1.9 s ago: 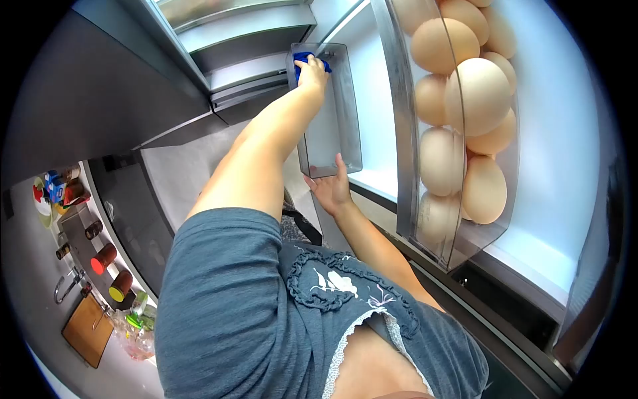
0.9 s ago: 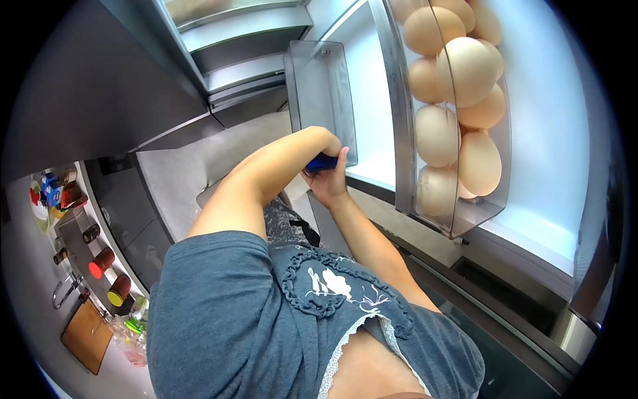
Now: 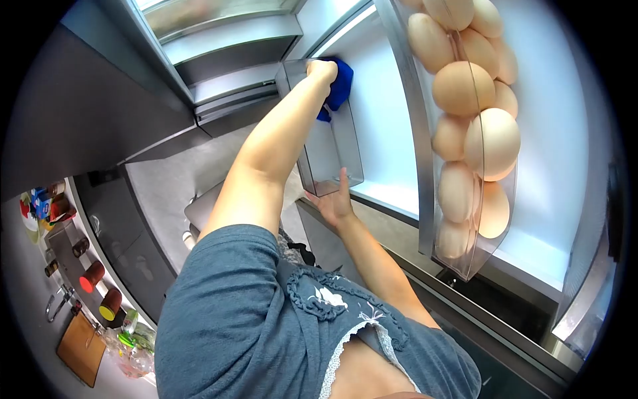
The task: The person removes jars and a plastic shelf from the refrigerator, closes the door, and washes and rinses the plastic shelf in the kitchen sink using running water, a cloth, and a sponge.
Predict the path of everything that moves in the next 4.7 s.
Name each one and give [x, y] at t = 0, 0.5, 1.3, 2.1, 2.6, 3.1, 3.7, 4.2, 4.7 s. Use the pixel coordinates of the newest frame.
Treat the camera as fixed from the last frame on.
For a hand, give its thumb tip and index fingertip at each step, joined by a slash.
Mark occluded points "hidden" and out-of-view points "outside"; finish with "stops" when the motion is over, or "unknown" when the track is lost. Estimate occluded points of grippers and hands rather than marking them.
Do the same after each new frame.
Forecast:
blue cloth: [337, 86] [347, 164] [336, 131] [317, 104] [316, 142] [313, 134] [331, 151] stops
left hand: [331, 68]/[321, 72] [355, 153]/[343, 143] [358, 144]/[354, 128] [325, 125]/[326, 112] [333, 173]/[336, 167] [321, 170]/[323, 163] [328, 172]/[341, 165] [330, 160]/[342, 150] [332, 170]/[342, 166]
right hand: [347, 170]/[317, 171] [336, 168]/[309, 165] [325, 174]/[306, 169] [325, 177]/[321, 176] [329, 178]/[323, 175] [323, 177]/[320, 178] [323, 180]/[320, 177] [329, 181]/[324, 180] [331, 179]/[327, 179]

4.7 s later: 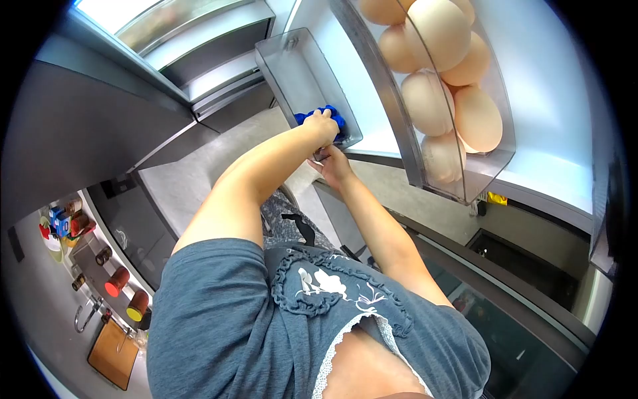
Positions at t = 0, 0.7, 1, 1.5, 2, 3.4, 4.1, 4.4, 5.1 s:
blue cloth: [325, 119] [293, 107] [293, 89] [285, 79] [289, 64] [168, 222] [176, 323] [190, 336] [231, 308]
refrigerator door: [421, 95] [421, 95] [421, 95] [421, 95] [421, 95] [409, 69] [193, 305] [82, 223] [60, 152]
left hand: [324, 137]/[335, 133] [309, 150]/[309, 138] [309, 127]/[315, 118] [296, 111]/[301, 97] [292, 68]/[294, 60] [155, 230]/[154, 211] [169, 330]/[162, 314] [184, 343]/[179, 332] [227, 318]/[225, 311]
right hand: [322, 146]/[320, 147] [316, 149]/[309, 145] [314, 151]/[310, 149] [322, 150]/[318, 148] [321, 152]/[316, 148] [391, 172]/[404, 154] [286, 197]/[306, 192] [188, 152]/[213, 143] [131, 105]/[139, 96]

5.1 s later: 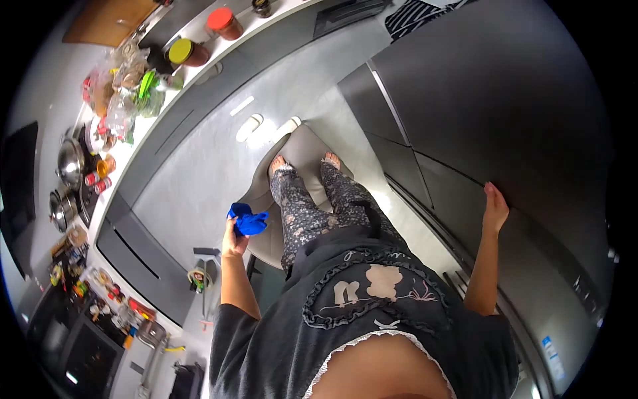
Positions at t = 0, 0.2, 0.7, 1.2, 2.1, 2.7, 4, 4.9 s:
blue cloth: [247, 220] [254, 214] [251, 184] [260, 119] [304, 153] [260, 160] [215, 169] [234, 170]
refrigerator door: [528, 274] [529, 256] [562, 254] [562, 254] [562, 254] [562, 254] hidden hidden
left hand: [235, 218]/[236, 209] [242, 214]/[243, 204] [237, 180]/[246, 177] [250, 110]/[264, 108] [296, 146]/[301, 145] [249, 159]/[255, 155] [212, 175]/[207, 170] [233, 175]/[224, 175]
right hand: [491, 188]/[490, 185] [487, 186]/[485, 183] [466, 210]/[472, 201] [431, 203]/[427, 203] [390, 154]/[389, 150] [391, 70]/[386, 62] [264, 39]/[251, 29] unknown

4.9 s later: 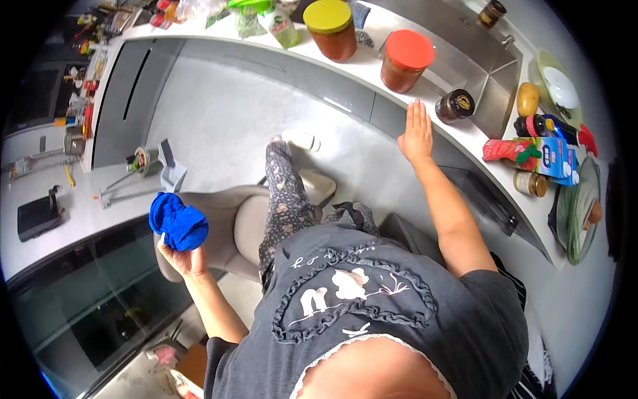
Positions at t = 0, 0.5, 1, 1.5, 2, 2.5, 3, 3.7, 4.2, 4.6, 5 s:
blue cloth: [178, 221] [162, 102] [151, 12] [161, 10] [160, 8] [157, 11] [125, 51] [120, 46] [127, 44] [134, 25] [142, 9]
left hand: [165, 234]/[170, 208] [138, 114]/[157, 87] [133, 15]/outside [143, 12]/outside [141, 12]/outside [134, 20]/[154, 2] [105, 65]/[121, 43] [105, 56]/[119, 39] [113, 52]/[127, 36] unknown

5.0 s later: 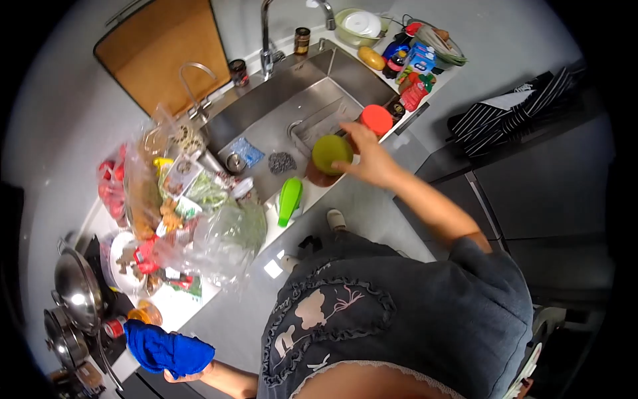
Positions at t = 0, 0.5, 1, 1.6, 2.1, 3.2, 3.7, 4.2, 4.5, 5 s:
blue cloth: [167, 350] [183, 349] [227, 379] [234, 386] [256, 391] [182, 391] [182, 384] [152, 364] [164, 355] [234, 358]
large sauce jar with yellow lid: [329, 160] [323, 162] [320, 168] [309, 156] [233, 121] [88, 223] stops
large sauce jar with red lid: [375, 121] [375, 121] [375, 121] [375, 121] [375, 121] [375, 121] [375, 121] [375, 121] [371, 127] [365, 132]
left hand: [165, 357]/[154, 324] [186, 360]/[175, 324] outside/[201, 377] outside/[211, 388] outside/[231, 392] outside/[177, 390] [183, 398]/[177, 383] [153, 377]/[146, 353] [167, 353]/[160, 319] [232, 383]/[203, 345]
right hand: [337, 163]/[340, 121] [331, 179]/[316, 132] [330, 179]/[311, 140] [312, 165]/[294, 128] [234, 123]/[195, 89] [79, 237]/[71, 211] [81, 246]/[72, 217] [154, 114]/[170, 43] [373, 123]/[376, 80] [373, 132]/[364, 104]

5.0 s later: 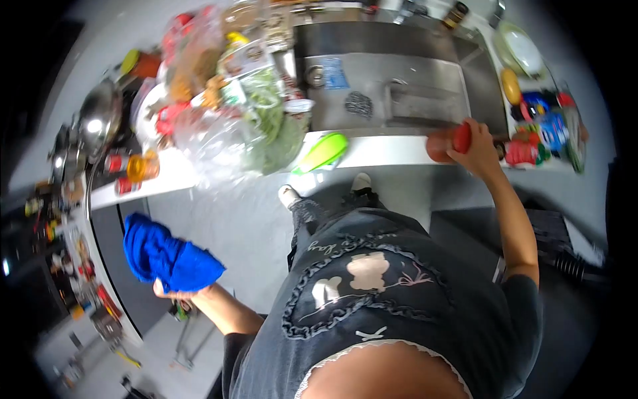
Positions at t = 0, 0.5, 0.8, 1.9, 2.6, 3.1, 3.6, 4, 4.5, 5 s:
blue cloth: [169, 257] [152, 271] [145, 280] [142, 267] [105, 252] [215, 267] [353, 147] [431, 114] [436, 99] [441, 63]
large sauce jar with red lid: [450, 143] [351, 61] [109, 161] [147, 170] stops
small dark jar with black lid: [497, 151] [497, 151] [497, 151] [497, 151] [497, 151] [479, 145] [490, 124] [492, 18] [469, 20] [479, 21]
left hand: [153, 276]/[152, 231] [144, 296]/[137, 264] [139, 299]/[132, 272] [138, 285]/[136, 265] [137, 233]/[148, 202] [253, 207]/[273, 150] [315, 127]/[335, 73] [425, 121]/[412, 89] [433, 94]/[415, 88] [434, 55]/[424, 49]
right hand: [454, 151]/[467, 119] [381, 71]/outside [106, 174]/[81, 146] [147, 185]/[135, 160] [199, 139]/[193, 56] [482, 156]/[495, 132] [496, 131]/[503, 115] [492, 23]/[500, 14] [465, 16]/[475, 10] [471, 6]/outside

